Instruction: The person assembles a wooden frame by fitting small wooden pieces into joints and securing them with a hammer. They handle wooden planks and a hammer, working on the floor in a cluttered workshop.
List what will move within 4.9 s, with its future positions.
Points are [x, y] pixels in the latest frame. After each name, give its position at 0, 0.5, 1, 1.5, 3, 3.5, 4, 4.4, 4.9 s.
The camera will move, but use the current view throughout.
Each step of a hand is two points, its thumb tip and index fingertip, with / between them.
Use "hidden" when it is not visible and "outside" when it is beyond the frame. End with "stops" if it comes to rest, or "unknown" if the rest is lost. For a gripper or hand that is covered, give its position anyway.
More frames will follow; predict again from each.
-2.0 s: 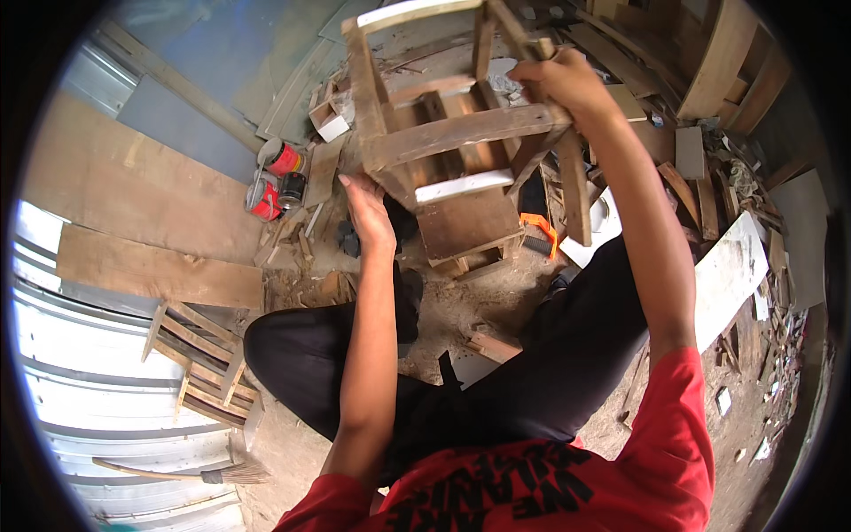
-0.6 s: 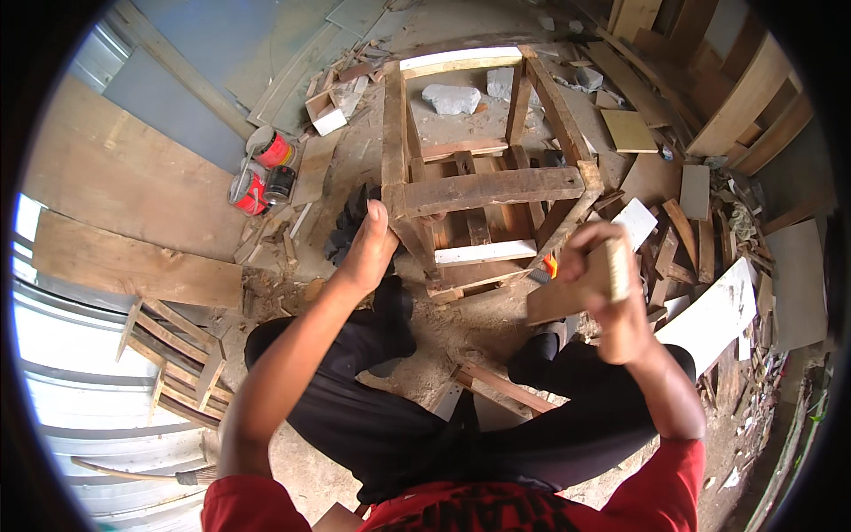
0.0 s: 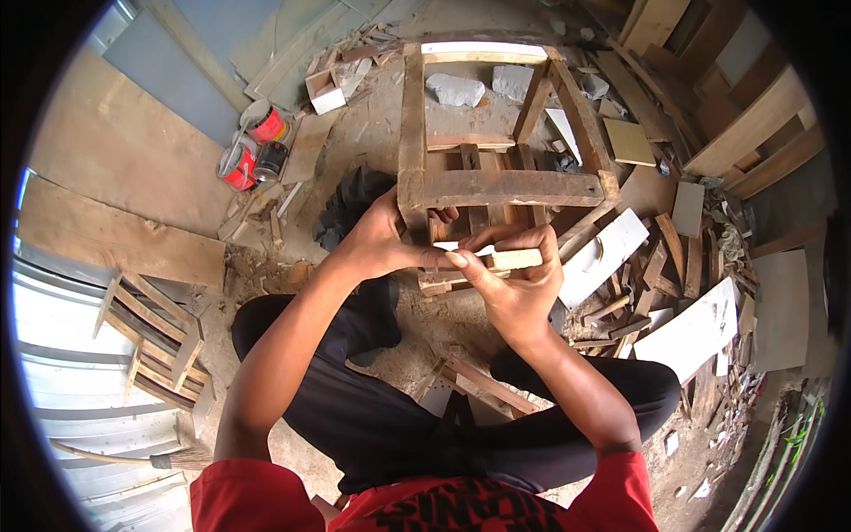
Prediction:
short light wooden plank: [505, 261] [479, 232] [467, 230] [492, 246] [453, 244] [461, 236] [451, 241] [433, 241] [464, 239]
left hand: [453, 265]/[448, 205] [436, 275]/[440, 228] [447, 259]/[446, 227] [440, 276]/[445, 239] [436, 278]/[439, 237] [454, 255]/[444, 183] [446, 246]/[439, 191] stops
right hand: [454, 253]/[501, 243] [421, 240]/[469, 216] [434, 244]/[475, 195] [473, 266]/[481, 235] [422, 295]/[452, 273] [446, 281]/[466, 267] [436, 282]/[455, 263] stops

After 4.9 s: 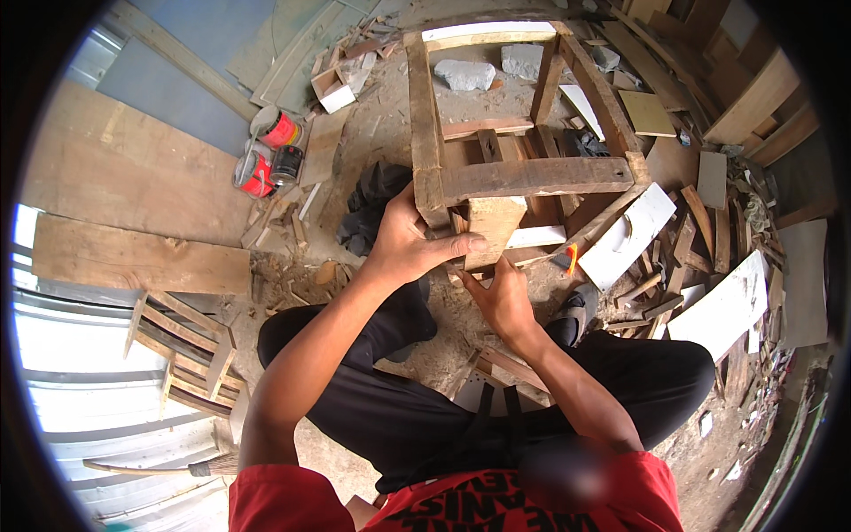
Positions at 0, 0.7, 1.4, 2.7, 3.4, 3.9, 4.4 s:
wooden stool frame: [516, 149] [513, 152] [516, 149] [505, 140] [512, 171] stops
short light wooden plank: [492, 230] [473, 232] [469, 223] [567, 223] [407, 69] [453, 70] [461, 162]
left hand: [477, 245]/[466, 188] [479, 245]/[466, 192] [479, 236]/[470, 192] [443, 223]/[465, 189] [404, 170]/[459, 162] [477, 242]/[471, 188] [477, 218]/[470, 195]
right hand: [466, 275]/[486, 259] [475, 272]/[506, 264] [469, 267]/[501, 255] [482, 295]/[525, 249] [459, 132]/[466, 103] [481, 130]/[472, 86] [461, 150]/[453, 108]

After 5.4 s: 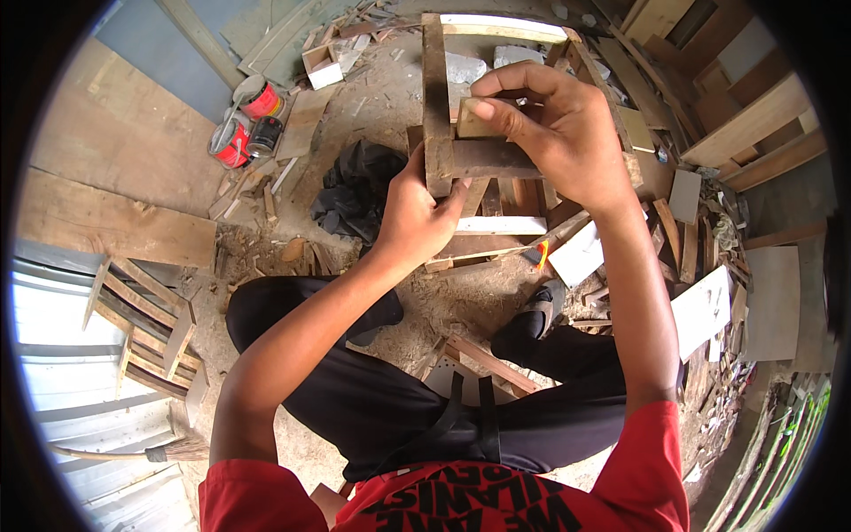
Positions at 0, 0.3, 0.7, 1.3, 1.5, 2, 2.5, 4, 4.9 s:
wooden stool frame: [512, 156] [510, 155] [505, 156] [503, 160] [501, 162] [498, 164] [501, 162] [509, 135] [510, 147]
short light wooden plank: [476, 130] [479, 128] [473, 131] [467, 139] [469, 197] [470, 203] [463, 189] [464, 197] [462, 185]
left hand: [468, 180]/[457, 150] [465, 178]/[456, 152] [462, 182]/[452, 162] [462, 184]/[453, 158] [462, 186]/[453, 161] [466, 191]/[458, 175] [482, 205]/[471, 168] [466, 232]/[463, 197] [457, 219]/[458, 198]
right hand: [479, 112]/[480, 95] [481, 109]/[481, 92] [477, 120]/[477, 109] [469, 131]/[460, 117] [463, 135]/[460, 121] [464, 136]/[460, 125] [464, 137]/[468, 135] [476, 215]/[500, 202] [476, 208]/[479, 188]

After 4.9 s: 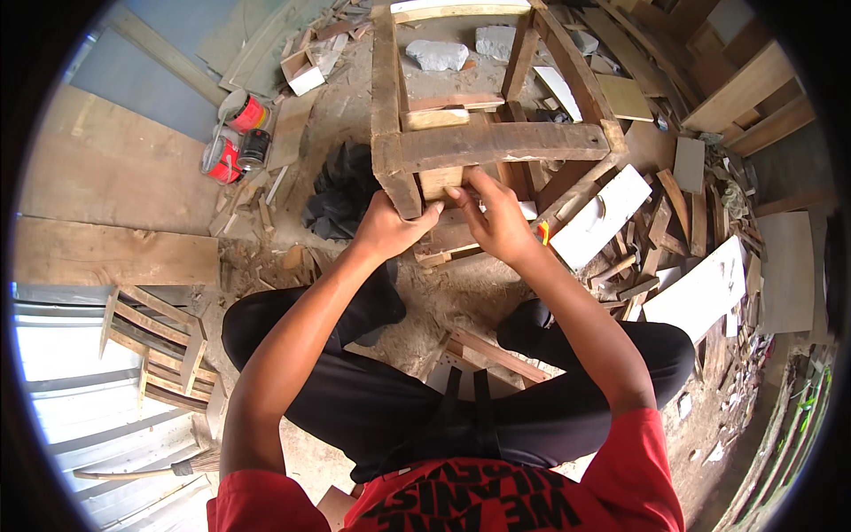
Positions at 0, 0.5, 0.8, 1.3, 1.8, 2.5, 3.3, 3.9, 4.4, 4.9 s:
wooden stool frame: [485, 126] [488, 120] [489, 120] [492, 121] [494, 117] [486, 117] [476, 129] [470, 141] [477, 136] [479, 135]
short light wooden plank: [439, 173] [455, 165] [454, 164] [507, 126] [506, 130] [518, 111] [508, 120] [503, 155] [517, 153] [515, 156]
left hand: [438, 209]/[437, 187] [433, 199]/[427, 194] [432, 205]/[430, 191] [445, 214]/[440, 175] [449, 188]/[442, 170] [506, 195]/[487, 149] [499, 186]/[489, 182] [485, 206]/[483, 192] [489, 200]/[488, 189] [493, 205]/[490, 183]
right hand: [455, 196]/[456, 174] [463, 189]/[464, 167] [465, 198]/[465, 177] [479, 176]/[480, 167] [523, 184]/[526, 160] [517, 181]/[525, 156] [543, 216]/[562, 204] [511, 233]/[526, 203] [507, 224]/[525, 196] [519, 206]/[524, 187]

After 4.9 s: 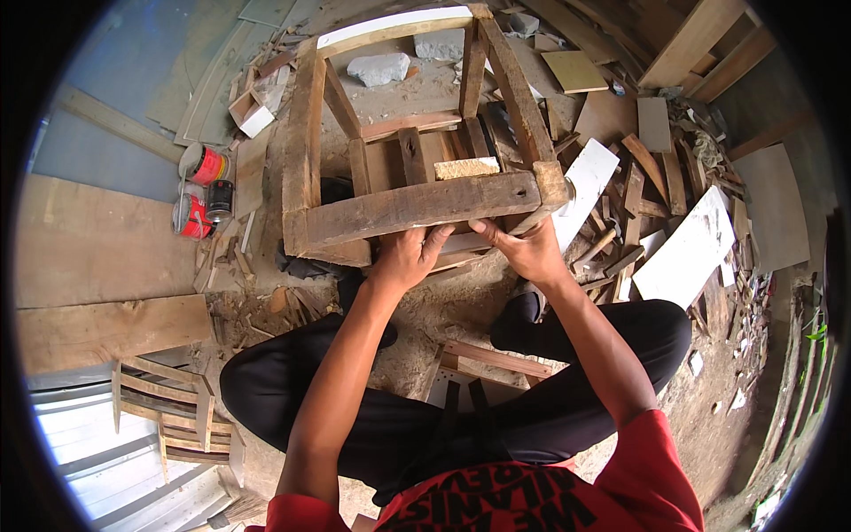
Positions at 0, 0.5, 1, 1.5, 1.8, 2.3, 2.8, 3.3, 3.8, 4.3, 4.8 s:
short light wooden plank: [465, 172] [456, 171] [464, 180] [463, 180] [464, 180] [462, 182] [466, 167] [408, 167] [452, 165] [463, 171] [465, 178]
left hand: [452, 227]/[446, 204] [448, 231]/[443, 209] [458, 221]/[459, 209] [456, 221]/[458, 206] [457, 218]/[457, 205] [455, 224]/[457, 209] [458, 220]/[456, 205] [417, 199]/[415, 202] [447, 197]/[442, 183] [460, 194]/[461, 183] [471, 267]/[471, 223]
right hand: [476, 225]/[479, 204] [477, 216]/[478, 195] [483, 224]/[484, 204] [482, 224]/[484, 204] [477, 226]/[486, 203] [478, 228]/[485, 207] [482, 210]/[485, 196] stops

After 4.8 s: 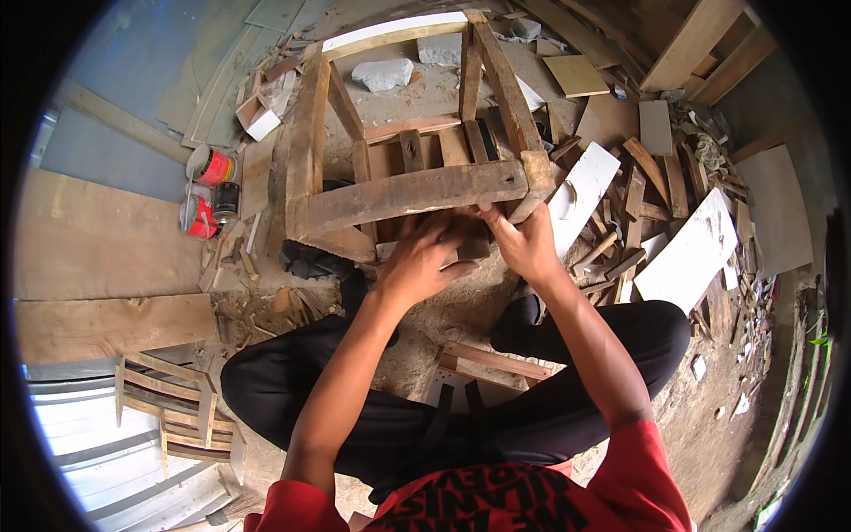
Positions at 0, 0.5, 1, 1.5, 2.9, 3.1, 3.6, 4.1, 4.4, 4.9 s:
short light wooden plank: [463, 180] [461, 212] [481, 230] [485, 358] [480, 313] [466, 314] [485, 318] [474, 321] stops
left hand: [468, 267]/[469, 224] [460, 287]/[466, 245] [462, 289]/[461, 240] [431, 196]/[418, 185] [437, 195]/[411, 182] [437, 196]/[410, 183] [441, 197]/[412, 187] [441, 202]/[409, 183] [442, 205]/[413, 194] [435, 226]/[412, 194]
right hand: [477, 205]/[480, 193] [489, 236]/[515, 215] [504, 277]/[495, 295] [510, 404]/[505, 404] [491, 351]/[486, 349] [487, 352]/[485, 350] [495, 355]/[490, 356] [485, 356]/[482, 355] [483, 359]/[480, 358] [472, 340]/[471, 341]

